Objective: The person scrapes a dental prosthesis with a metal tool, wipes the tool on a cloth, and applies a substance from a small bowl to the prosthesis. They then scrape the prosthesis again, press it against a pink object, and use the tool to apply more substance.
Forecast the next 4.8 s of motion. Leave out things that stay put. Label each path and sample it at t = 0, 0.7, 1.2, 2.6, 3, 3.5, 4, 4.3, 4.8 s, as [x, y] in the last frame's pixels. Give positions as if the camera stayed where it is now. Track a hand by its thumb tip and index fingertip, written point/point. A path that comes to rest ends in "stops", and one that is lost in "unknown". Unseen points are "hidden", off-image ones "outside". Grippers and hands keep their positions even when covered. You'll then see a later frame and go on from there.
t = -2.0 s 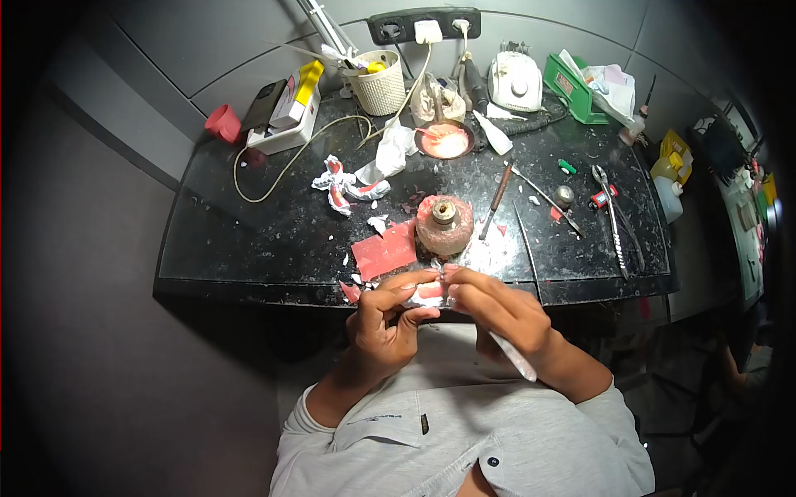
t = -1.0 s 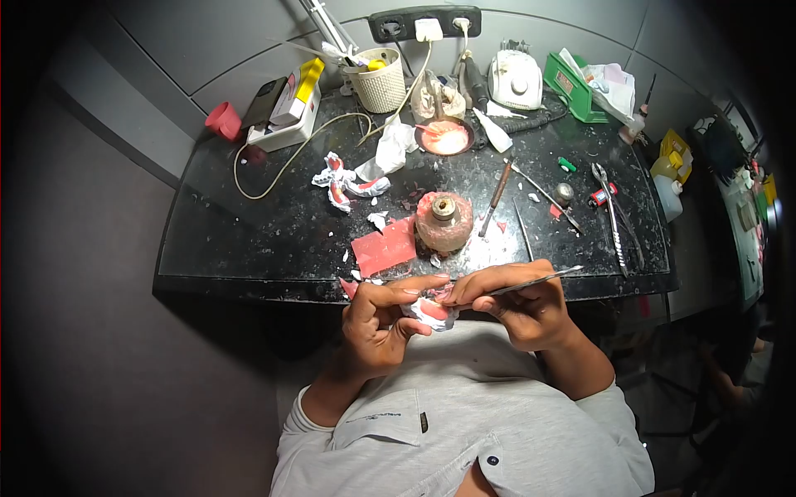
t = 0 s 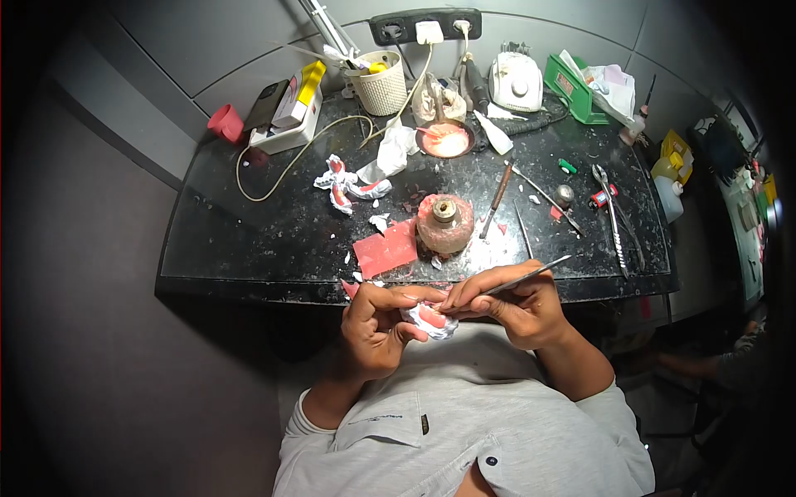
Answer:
white dental cast with pink wax prosthesis: [430, 321] [429, 323] [400, 286] [326, 239] [328, 244] [323, 246] [324, 248] [326, 250] [374, 293]
flat metal wax knife: [510, 283] [507, 281] [555, 246] [604, 187] [606, 190] [605, 188] [604, 192] [606, 193] [565, 278]
left hand: [421, 323]/[407, 298] [417, 331]/[405, 297] [389, 292]/[369, 261] [320, 229]/[305, 226] [307, 227]/[308, 212] [299, 226]/[304, 205] [300, 227]/[309, 206] [302, 227]/[310, 207] [354, 286]/[362, 246]
right hand: [470, 303]/[458, 299] [472, 300]/[459, 301] [526, 249]/[512, 249] [577, 185]/[569, 188] [576, 186]/[568, 190] [572, 188]/[565, 193] [571, 188]/[564, 196] [572, 188]/[565, 194] [524, 272]/[520, 259]

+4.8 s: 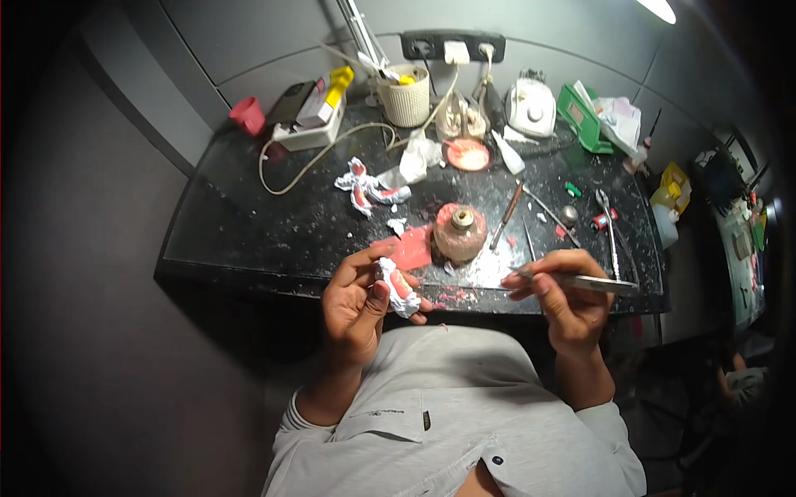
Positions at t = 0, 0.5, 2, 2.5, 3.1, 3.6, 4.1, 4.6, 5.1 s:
white dental cast with pink wax prosthesis: [398, 287] [429, 311] [430, 310] stops
flat metal wax knife: [573, 281] [521, 329] [518, 301] [501, 335] [509, 355] [508, 360] [511, 357] [509, 355] [530, 328]
left hand: [382, 278]/[389, 243] [415, 291]/[437, 264] [416, 297]/[436, 273] [433, 312]/[410, 286] [434, 318]/[412, 302] [437, 317]/[416, 304] [434, 326]/[405, 305] [428, 325]/[402, 304] [429, 322]/[403, 303]
right hand: [538, 275]/[535, 263] [470, 322]/[464, 308] [476, 311]/[465, 306] [475, 327]/[461, 296] [461, 329]/[454, 305] [458, 325]/[455, 308] [460, 330]/[459, 307] [465, 331]/[462, 302] [487, 297]/[481, 284]

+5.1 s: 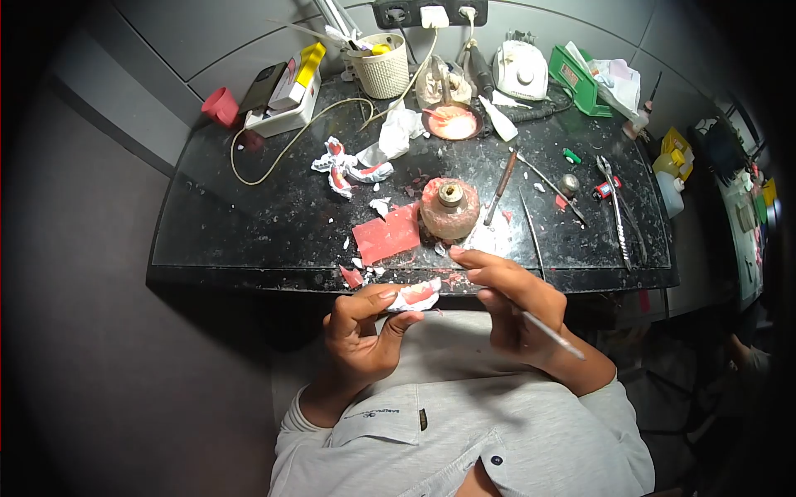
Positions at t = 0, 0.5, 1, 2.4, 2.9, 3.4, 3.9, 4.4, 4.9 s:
flat metal wax knife: [532, 319] [513, 344] [510, 338] [512, 309] [510, 348] [503, 351] [504, 345] [502, 338] [502, 328]
left hand: [418, 314]/[387, 296] [423, 315]/[391, 301] [414, 314]/[380, 298] [406, 308]/[388, 290] [416, 302]/[388, 286] [411, 302]/[392, 297] stops
right hand: [482, 285]/[474, 271] [453, 312]/[452, 295] [458, 305]/[448, 294] [466, 274]/[463, 249] [448, 321]/[442, 302] [443, 320]/[438, 305] [443, 315]/[439, 300] [452, 302]/[441, 291] [455, 295]/[446, 282]

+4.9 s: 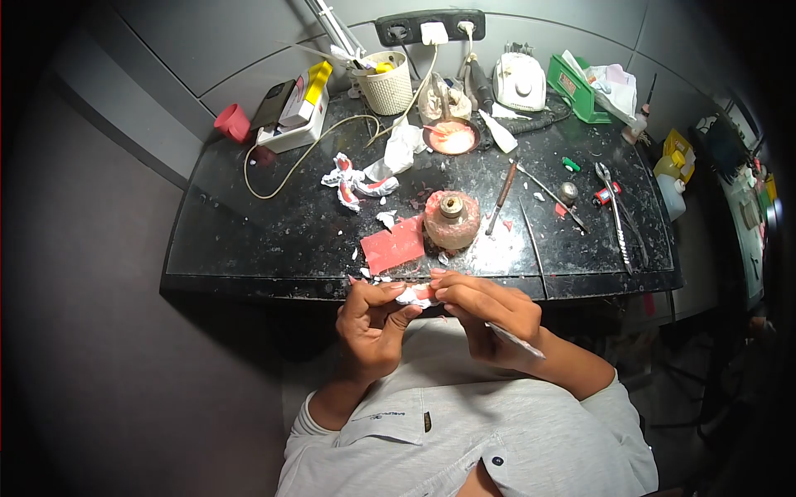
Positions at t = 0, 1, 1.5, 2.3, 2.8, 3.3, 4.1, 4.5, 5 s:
white dental cast with pink wax prosthesis: [418, 296] [420, 297] [417, 298] [383, 268] [322, 233] [326, 234] stops
flat metal wax knife: [499, 331] [508, 324] [503, 335] [556, 287] [587, 197] [587, 200] [577, 200] stops
left hand: [413, 305]/[394, 293] [410, 305]/[393, 291] [412, 306]/[394, 289] [361, 268]/[351, 251] [300, 224]/[304, 205] [305, 223]/[309, 205] [307, 224]/[312, 204] [314, 221]/[318, 201] [315, 220]/[318, 200]
right hand: [455, 301]/[445, 288] [455, 295]/[450, 283] [451, 308]/[445, 296] [516, 252]/[512, 231] [573, 180]/[567, 176] [570, 182]/[565, 178] [563, 186]/[560, 182] stops

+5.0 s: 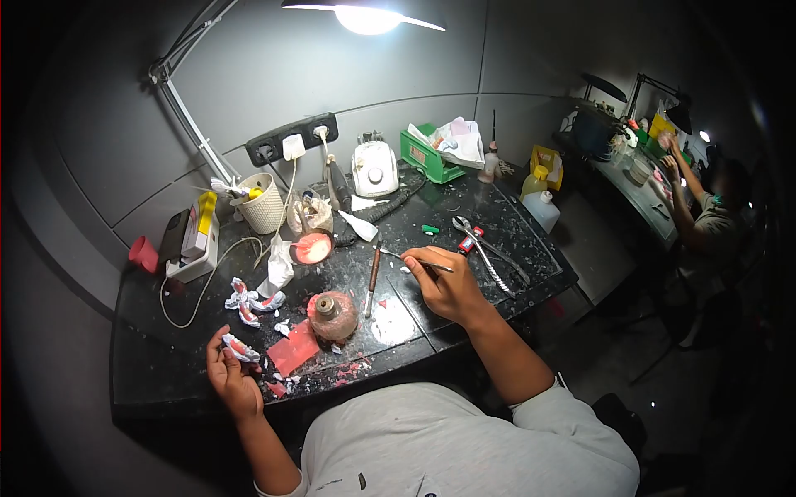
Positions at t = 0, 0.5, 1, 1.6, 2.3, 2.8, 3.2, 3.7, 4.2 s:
white dental cast with pink wax prosthesis: [240, 348] [238, 349] [235, 350] [233, 348] [241, 348] [245, 350] [246, 350] [261, 358] [323, 345]
flat metal wax knife: [427, 263] [427, 264] [426, 264] [403, 304] stops
left hand: [225, 341]/[224, 323] [221, 343]/[221, 323] [219, 343]/[218, 322] [215, 343]/[218, 323] [223, 340]/[225, 321] [226, 342]/[227, 322] [224, 342]/[226, 322] [243, 346]/[245, 325] [318, 333]/[328, 319]
right hand: [411, 258]/[409, 254] [410, 259]/[408, 254] [410, 260]/[408, 256] [407, 282]/[401, 268] [387, 276]/[388, 262] [399, 271]/[414, 256] [428, 251]/[427, 241] [414, 261]/[424, 257] [423, 236]/[425, 233]

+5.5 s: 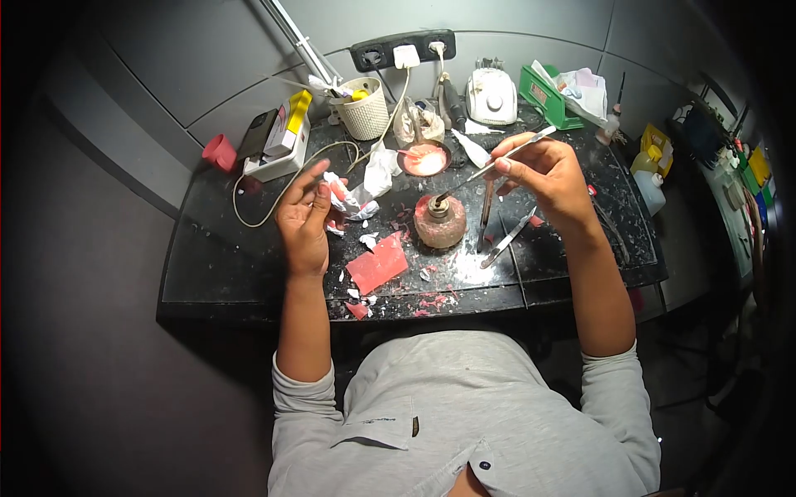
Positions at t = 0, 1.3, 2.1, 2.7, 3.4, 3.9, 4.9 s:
white dental cast with pink wax prosthesis: [340, 194] [350, 193] [353, 206] [367, 205] [392, 215] [401, 225] [402, 226]
thin double-ended metal wax spatula: [496, 162] [496, 166] [497, 167] [498, 168] [494, 169] [466, 195] [469, 199]
left hand: [325, 182]/[325, 161] [316, 188]/[368, 171] [307, 189]/[373, 191] [333, 208]/[376, 183] [413, 237]/[381, 183] [420, 247]/[392, 192] [420, 249]/[395, 195]
right hand: [502, 158]/[496, 153] [508, 153]/[501, 154] [508, 154]/[499, 154] [508, 153]/[499, 154] [508, 157]/[499, 155] [502, 192]/[493, 181] [498, 200]/[486, 188]

